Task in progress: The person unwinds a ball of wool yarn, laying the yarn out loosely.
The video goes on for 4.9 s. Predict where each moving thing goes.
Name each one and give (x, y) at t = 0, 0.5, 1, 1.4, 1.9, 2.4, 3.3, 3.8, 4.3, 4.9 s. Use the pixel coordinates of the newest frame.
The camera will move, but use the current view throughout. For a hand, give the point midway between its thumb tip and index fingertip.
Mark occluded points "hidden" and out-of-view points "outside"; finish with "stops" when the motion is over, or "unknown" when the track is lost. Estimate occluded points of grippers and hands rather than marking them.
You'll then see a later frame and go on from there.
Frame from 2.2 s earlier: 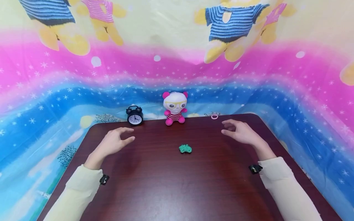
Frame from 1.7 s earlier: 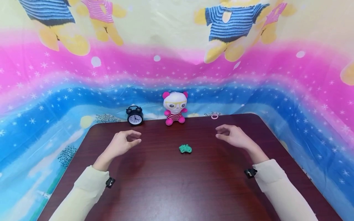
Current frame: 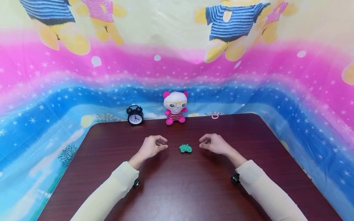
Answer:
left hand: (169, 144) (174, 146) (178, 148) (181, 148) (182, 149) (182, 150) (184, 148) stops
right hand: (202, 144) (198, 148) (195, 150) (194, 149) (193, 150) (192, 150) (191, 149) (190, 147) stops

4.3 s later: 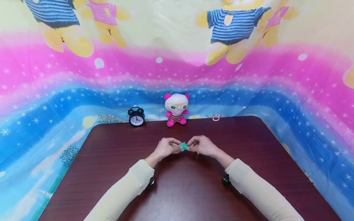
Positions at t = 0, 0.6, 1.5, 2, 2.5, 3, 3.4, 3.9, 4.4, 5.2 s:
green ball of yarn: (184, 147) (185, 147) (183, 148) (181, 147) (178, 145) (175, 149) (175, 149) (175, 145) (171, 142) (170, 144)
left hand: (183, 146) (185, 147) (182, 146) (181, 145) (178, 143) (178, 147) (178, 147) (175, 144) (173, 140) (170, 143)
right hand: (189, 148) (190, 147) (190, 146) (191, 146) (193, 146) (197, 141) (198, 140) (199, 141) (203, 140) (210, 133)

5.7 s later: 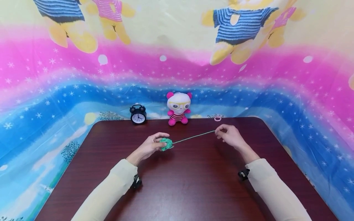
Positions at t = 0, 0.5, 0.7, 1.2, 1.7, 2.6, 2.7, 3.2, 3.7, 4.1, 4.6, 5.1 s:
green ball of yarn: (166, 144) (164, 146) (163, 145) (161, 143) (159, 145) (157, 146) (157, 145) (155, 144) (159, 142) (161, 141) stops
left hand: (170, 141) (169, 144) (169, 142) (167, 143) (164, 144) (162, 142) (161, 141) (159, 139) (161, 138) (163, 139) stops
right hand: (218, 132) (223, 130) (225, 130) (231, 127) (238, 125) (251, 124) (252, 124) (252, 126) (247, 134) (246, 139) (242, 139) (231, 139)

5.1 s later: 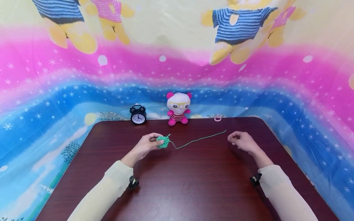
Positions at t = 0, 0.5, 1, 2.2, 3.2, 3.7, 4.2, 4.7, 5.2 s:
right hand: (231, 139) (218, 140) (206, 142) (185, 145) (178, 147) (181, 149) (186, 147) (194, 139) (204, 131)

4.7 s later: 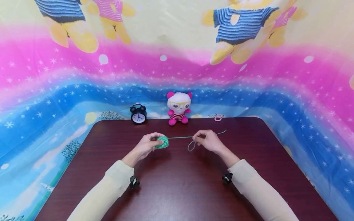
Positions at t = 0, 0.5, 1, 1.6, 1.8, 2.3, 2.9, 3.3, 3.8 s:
green ball of yarn: (162, 142) (160, 142) (159, 144) (159, 145) (158, 145) (159, 145) (158, 142) stops
left hand: (166, 139) (165, 137) (163, 139) (165, 141) (164, 143) (162, 139) (159, 138) stops
right hand: (195, 139) (204, 131) (215, 127) (224, 124) (227, 123) (237, 121) (246, 122) (252, 121) (255, 125)

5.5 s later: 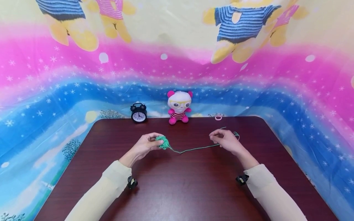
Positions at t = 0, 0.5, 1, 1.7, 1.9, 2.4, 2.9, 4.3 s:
right hand: (212, 137) (197, 142) (188, 146) (178, 149) (177, 150) (181, 145) (188, 137) (214, 124)

